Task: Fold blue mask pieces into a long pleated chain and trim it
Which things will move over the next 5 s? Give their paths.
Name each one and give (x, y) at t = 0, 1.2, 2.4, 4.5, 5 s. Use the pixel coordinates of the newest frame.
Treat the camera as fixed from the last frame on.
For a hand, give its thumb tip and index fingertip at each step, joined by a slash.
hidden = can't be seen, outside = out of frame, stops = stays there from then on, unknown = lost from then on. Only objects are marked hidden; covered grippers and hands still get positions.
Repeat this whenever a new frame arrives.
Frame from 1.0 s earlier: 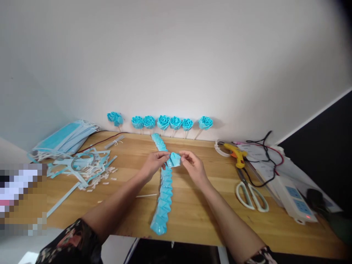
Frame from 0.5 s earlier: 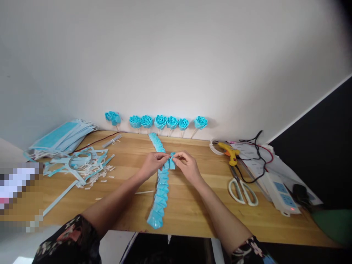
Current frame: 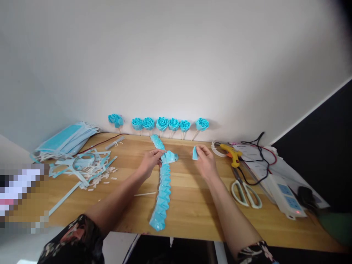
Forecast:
small blue mask piece: (195, 153) (192, 161) stops
small blue mask piece: (167, 157) (198, 155) (186, 174) stops
small blue mask piece: (167, 157) (168, 161) (171, 166) (189, 148) (189, 148)
left hand: (166, 152)/(166, 155) (170, 154)/(170, 157) (174, 159)/(174, 157) unknown
right hand: (196, 147)/(194, 148) (198, 149)/(197, 148) (174, 164)/(171, 156) (204, 140)/(204, 149) (189, 147)/(187, 152)

